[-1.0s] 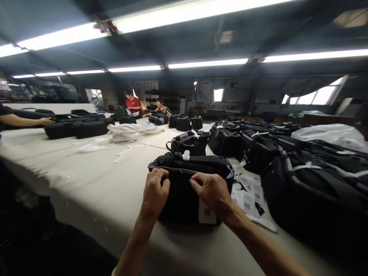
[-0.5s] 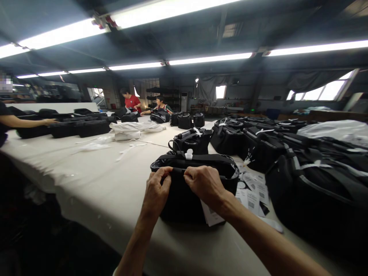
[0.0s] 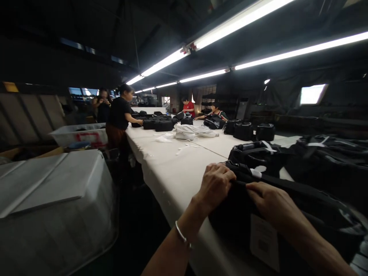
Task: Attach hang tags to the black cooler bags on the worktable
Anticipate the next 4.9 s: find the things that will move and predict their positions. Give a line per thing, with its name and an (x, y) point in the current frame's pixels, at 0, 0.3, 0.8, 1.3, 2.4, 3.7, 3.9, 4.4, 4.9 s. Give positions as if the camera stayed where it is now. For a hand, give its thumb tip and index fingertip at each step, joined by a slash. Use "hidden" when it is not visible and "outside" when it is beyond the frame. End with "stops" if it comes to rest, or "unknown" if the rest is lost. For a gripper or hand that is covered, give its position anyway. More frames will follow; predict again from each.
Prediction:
hang tag with QR code: (265, 242) (254, 234) (266, 238) hidden hidden (279, 250) (288, 247) hidden hidden
black cooler bag with gray trim: (276, 222) (275, 223) (266, 210) (277, 215) (271, 211) stops
left hand: (234, 183)/(237, 180) (234, 180)/(236, 181) (231, 182)/(237, 180) (236, 181)/(238, 180) (230, 172)/(229, 174) (240, 183)/(233, 189) (238, 186)/(230, 179) (265, 206)/(260, 210) (259, 205)/(260, 212)
right hand: (251, 189)/(243, 189) (252, 192)/(246, 190) (246, 190)/(246, 182) (256, 192)/(254, 189) (244, 184)/(243, 168) (290, 251)/(269, 229) (286, 227)/(276, 213) (273, 208)/(271, 208) (274, 210)/(268, 210)

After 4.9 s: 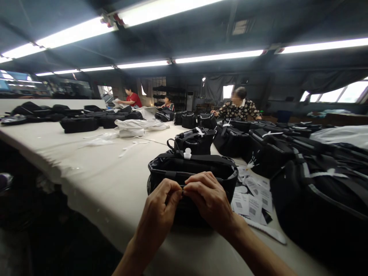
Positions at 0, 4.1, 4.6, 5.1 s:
black cooler bag with gray trim: (191, 188) hidden hidden (218, 113)
black cooler bag with gray trim: hidden (228, 138) (225, 135) (238, 146)

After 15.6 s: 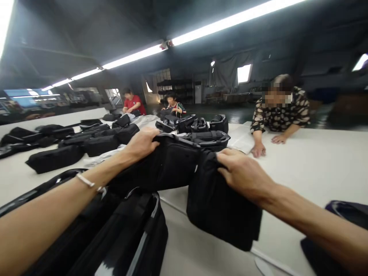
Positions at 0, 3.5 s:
black cooler bag with loose strap: (158, 163) (154, 181)
black cooler bag with gray trim: (223, 199) (189, 187)
left hand: (158, 143)/(158, 142) (138, 194)/(151, 173)
right hand: (222, 167)/(220, 168) (206, 195)/(204, 193)

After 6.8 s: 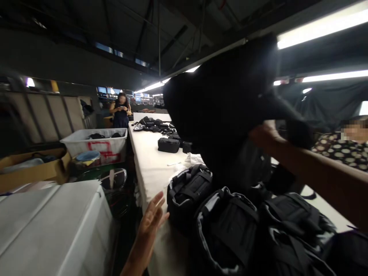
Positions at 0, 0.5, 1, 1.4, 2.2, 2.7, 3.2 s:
black cooler bag with loose strap: hidden (147, 147) (146, 181) (140, 178) (156, 159) (163, 158) (159, 157)
black cooler bag with silver lining: (189, 192) (189, 192) (189, 192) (165, 159) (169, 168) (173, 165) (172, 159)

